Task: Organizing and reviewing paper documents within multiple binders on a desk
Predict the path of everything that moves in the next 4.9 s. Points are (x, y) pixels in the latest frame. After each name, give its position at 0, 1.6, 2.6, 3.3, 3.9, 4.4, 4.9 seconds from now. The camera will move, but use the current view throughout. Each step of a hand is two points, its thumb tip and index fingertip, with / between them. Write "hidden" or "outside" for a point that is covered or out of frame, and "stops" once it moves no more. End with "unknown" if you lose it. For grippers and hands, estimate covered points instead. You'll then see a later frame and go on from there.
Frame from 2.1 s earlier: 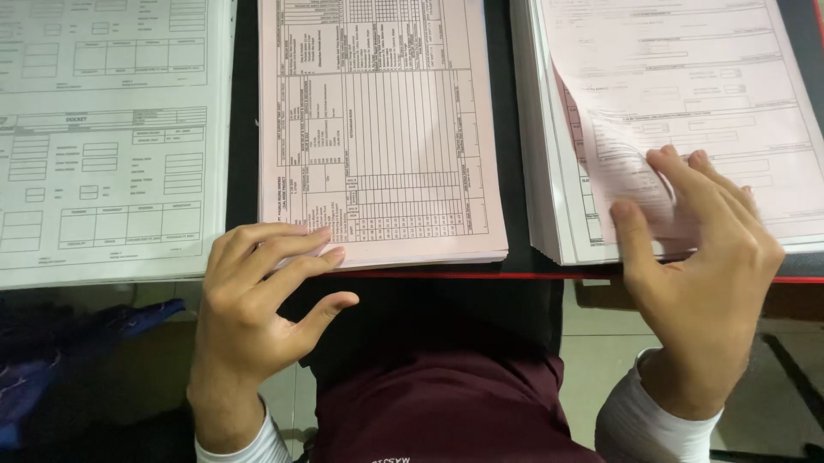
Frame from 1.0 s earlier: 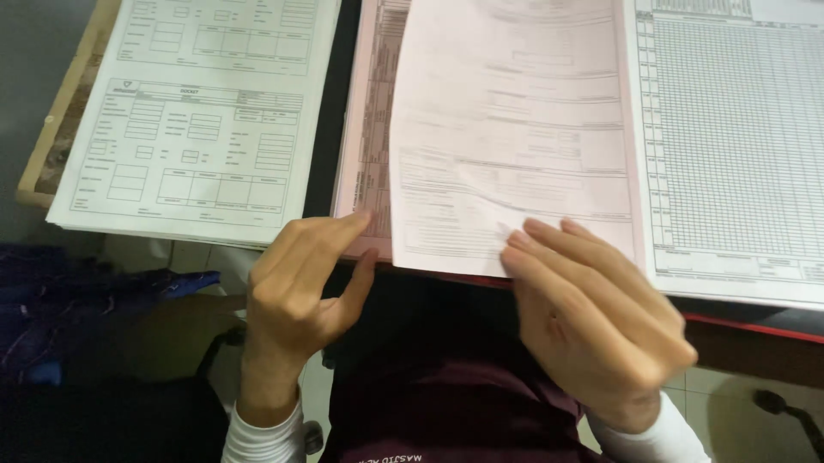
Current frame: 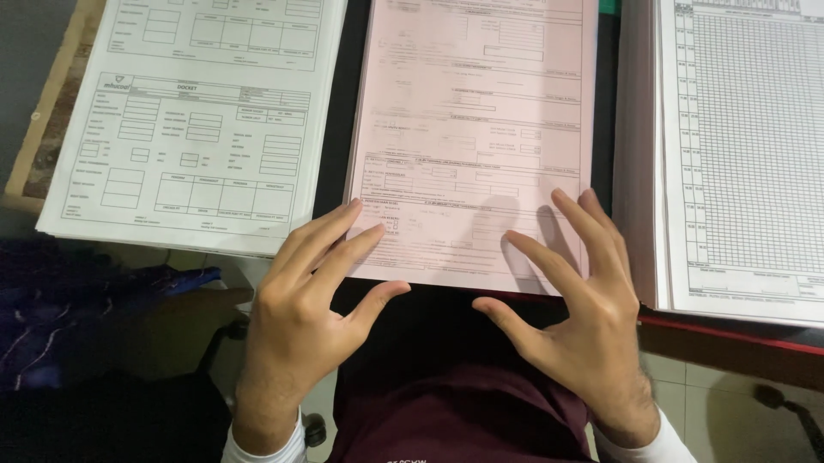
pink form sheet with faint sections: (474, 122) (474, 115) (518, 107) (533, 120) stops
white grid sheet: (760, 141) (760, 141) (760, 141) (770, 165) (784, 140) (795, 133) (815, 136)
right hand: (477, 297)/(512, 240) (488, 287)/(517, 240) (704, 339)/(728, 293) (732, 282)/(768, 233) (809, 267)/outside outside outside

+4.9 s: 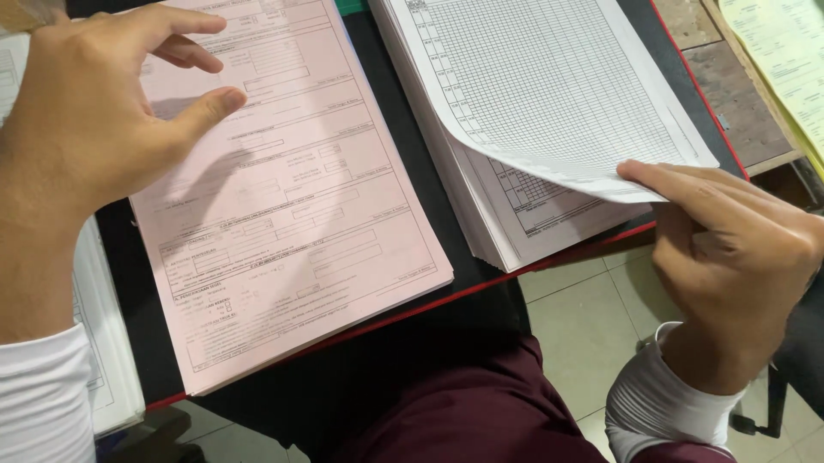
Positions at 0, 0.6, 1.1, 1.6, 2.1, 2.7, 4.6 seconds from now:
white grid sheet: (541, 64) (532, 100) (541, 65) (443, 144) (53, 267) outside outside
pink four-panel form sheet: hidden hidden (534, 173) (534, 173) (534, 173) hidden (510, 100)
left hand: (239, 95)/(222, 25) (235, 97)/(222, 49) (246, 78)/(229, 49) (423, 298)/(419, 337) outside outside outside
right hand: (689, 194)/(631, 164) (662, 218)/(608, 207) (705, 201)/(675, 174) (528, 271)/(523, 287) (229, 345)/(204, 366) (38, 409)/outside (571, 258)/(502, 252)

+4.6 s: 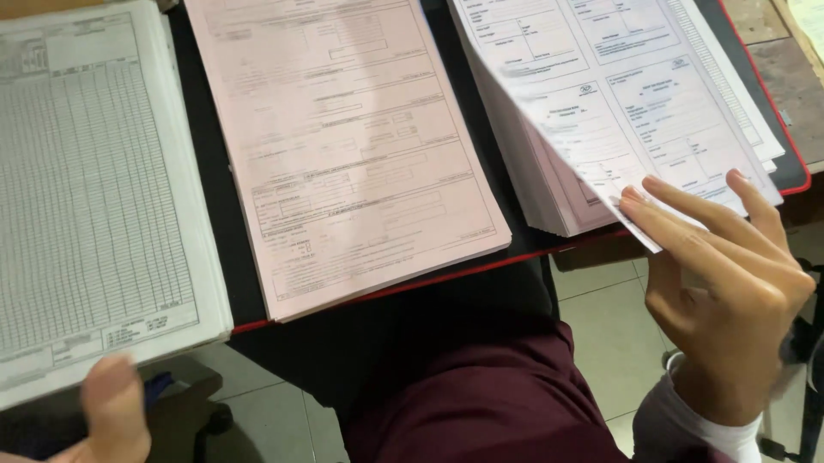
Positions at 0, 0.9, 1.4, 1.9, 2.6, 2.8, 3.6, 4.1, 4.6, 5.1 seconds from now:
pink four-panel form sheet: (618, 77) (369, 126) (352, 117) (350, 110) (366, 119) (358, 123) (325, 137) (319, 128) stops
white grid sheet: hidden (520, 78) (520, 78) (520, 78) (520, 78) (520, 78) (711, 52) (725, 71) (763, 93) (396, 295)
right hand: (682, 221)/(620, 209) (326, 323)/(282, 273) (434, 295)/(420, 201) (439, 270)/(423, 200) (577, 239)/(585, 195) (582, 211)/(599, 158) (723, 195)/(683, 173) (714, 209)/(681, 193) (741, 223)/(705, 211) (583, 291)/(559, 302)

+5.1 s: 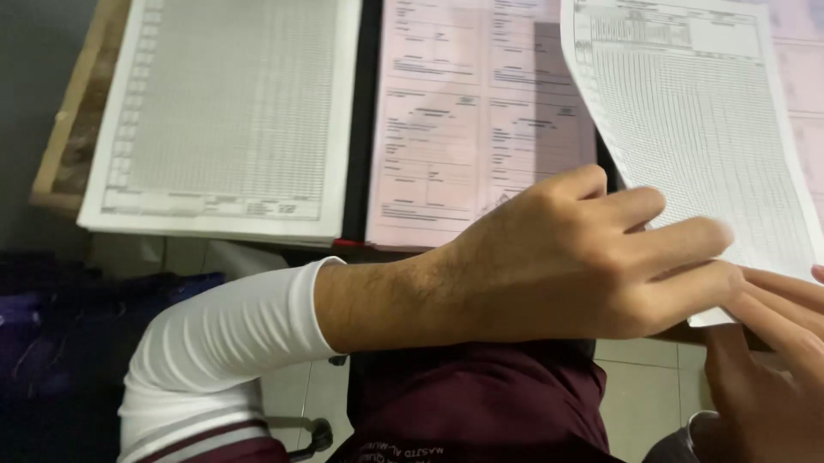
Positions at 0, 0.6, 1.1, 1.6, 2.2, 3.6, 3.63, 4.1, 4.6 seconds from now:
white grid sheet: (695, 148) (208, 144) (71, 100) (92, 97) (142, 107) (175, 127) (174, 127) (141, 106) (236, 87)
left hand: (696, 223)/(693, 272) (6, 247)/outside outside outside (107, 262)/(79, 217) (110, 270)/(78, 221) (112, 270)/(80, 221) (94, 252)/(65, 206) (301, 225)/(237, 188)
right hand: (736, 291)/(707, 291) (310, 230)/(278, 245) (74, 200)/(36, 193) (102, 209)/(38, 193) (131, 278)/(64, 204) (52, 50)/(54, 5) (46, 61)/(34, 2) (131, 280)/(59, 191) unknown

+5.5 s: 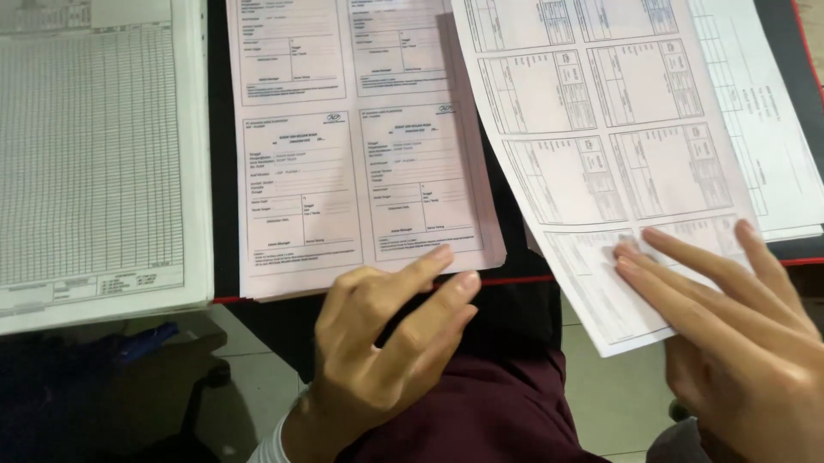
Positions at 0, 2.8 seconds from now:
pink eight-panel form sheet: (603, 135) (354, 134)
left hand: (469, 302)/(466, 282) (342, 78)/(280, 46)
right hand: (667, 307)/(620, 263) (401, 310)/(413, 250)

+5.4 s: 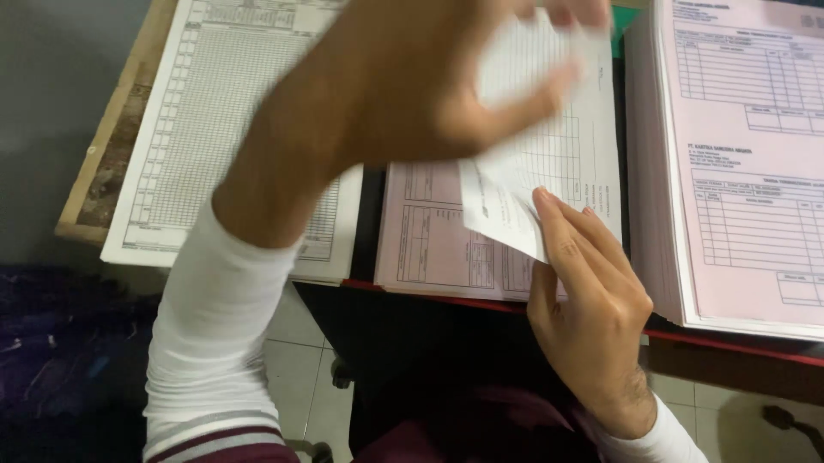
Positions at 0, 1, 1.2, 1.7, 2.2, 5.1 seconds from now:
white lined table sheet: (541, 141) (262, 162) (257, 139) (256, 147) (252, 125) (252, 125)
pink two-table receipt sheet: (760, 148) hidden hidden hidden hidden (531, 144)
left hand: (574, 161)/(612, 96) (133, 256)/(174, 245) (126, 272)/(164, 231) (150, 260)/(143, 218) (206, 291)/(175, 246) unknown
right hand: (571, 249)/(541, 199) (406, 250)/(349, 233) (376, 240)/(325, 216) (358, 265)/(308, 215) (326, 299)/(304, 251) (531, 316)/(569, 238)

